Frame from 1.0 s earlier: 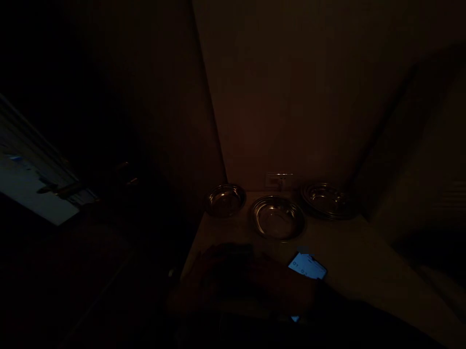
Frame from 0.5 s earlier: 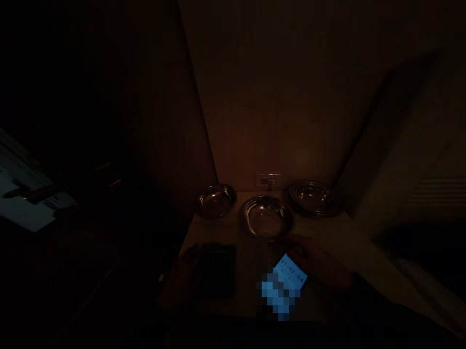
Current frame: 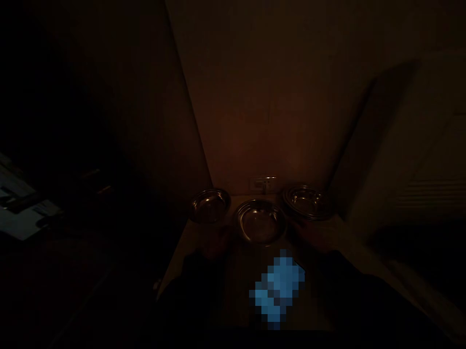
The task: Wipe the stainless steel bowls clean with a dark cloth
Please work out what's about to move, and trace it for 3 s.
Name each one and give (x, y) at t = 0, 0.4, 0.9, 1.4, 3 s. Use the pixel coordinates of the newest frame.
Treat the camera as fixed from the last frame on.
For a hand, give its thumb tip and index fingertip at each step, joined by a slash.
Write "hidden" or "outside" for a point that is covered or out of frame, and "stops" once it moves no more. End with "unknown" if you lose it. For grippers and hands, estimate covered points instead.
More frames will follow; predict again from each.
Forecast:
left hand: (234, 226)/(234, 229) (239, 220)/(235, 215) (244, 218)/(245, 216) (244, 217)/(244, 216) (292, 182)/(287, 189)
right hand: (287, 219)/(283, 223) (286, 221)/(283, 222) (292, 228)/(292, 237) (322, 218)/(322, 227) (338, 187)/(332, 190)

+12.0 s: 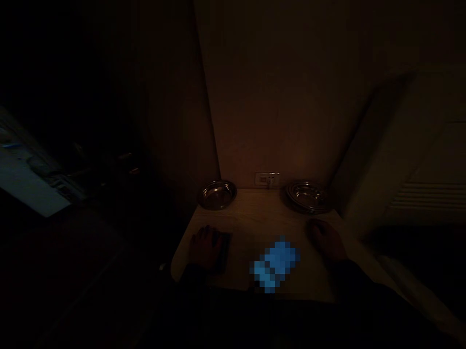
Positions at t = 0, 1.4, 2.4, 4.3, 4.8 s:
left hand: (218, 237)/(214, 229) (200, 205)/(201, 205) (202, 203)/(206, 202) (201, 202)/(202, 201) (197, 201)/(201, 202)
right hand: (312, 225)/(308, 222) (236, 207)/(234, 210) (214, 206)/(213, 207) (210, 205)/(203, 203) (210, 204)/(203, 202)

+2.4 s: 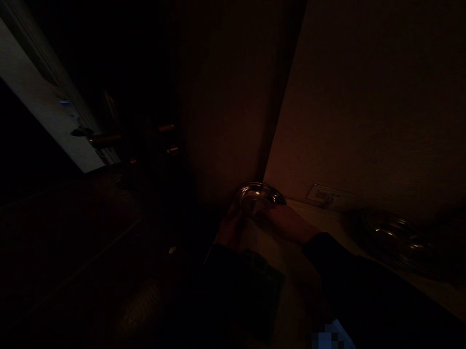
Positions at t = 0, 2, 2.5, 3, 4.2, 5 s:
stainless steel bowl: (258, 200) (259, 201) (260, 201) (259, 200) (262, 198) (295, 217)
left hand: (242, 209)/(245, 207) (244, 208)/(244, 207) (238, 206)/(241, 206) (233, 206)/(235, 208) (236, 205)/(236, 202) unknown
right hand: (261, 219)/(257, 218) (258, 218)/(247, 211) (258, 216)/(248, 210) (264, 215)/(254, 206) (290, 228)/(274, 224) (346, 226)/(330, 215)

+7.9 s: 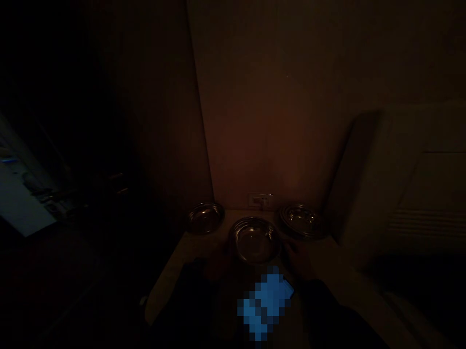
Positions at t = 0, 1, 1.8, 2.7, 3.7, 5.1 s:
dark folded cloth: (205, 289) (205, 289) (205, 289) (207, 291) (211, 288) (217, 259)
left hand: (235, 244)/(236, 242) (212, 266)/(208, 259) (211, 273)/(211, 262) (206, 270)/(201, 271) (207, 273)/(205, 271) (210, 248)/(209, 238)
right hand: (283, 240)/(278, 240) (283, 244)/(279, 244) (286, 246)/(280, 247) (285, 247)/(280, 248) (285, 247)/(280, 250) (285, 245)/(282, 241)

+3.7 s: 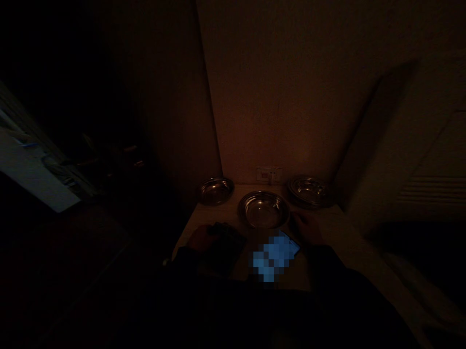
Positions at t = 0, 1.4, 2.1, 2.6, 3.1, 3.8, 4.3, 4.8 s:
dark folded cloth: (224, 246) (229, 220) (240, 214) (241, 213) (241, 212) (259, 214) (270, 200) hidden
left hand: (220, 234)/(218, 233) (223, 210)/(221, 204) (233, 206)/(232, 199) (233, 204)/(231, 198) (234, 204)/(232, 198) (253, 203)/(252, 197) (246, 197)/(245, 196) (236, 203)/(236, 206)
right hand: (292, 213)/(287, 216) (292, 211)/(289, 209) (290, 213)/(287, 211) (287, 215)/(283, 218) (293, 211)/(288, 216) (265, 204)/(260, 195) (281, 188)/(278, 184) unknown

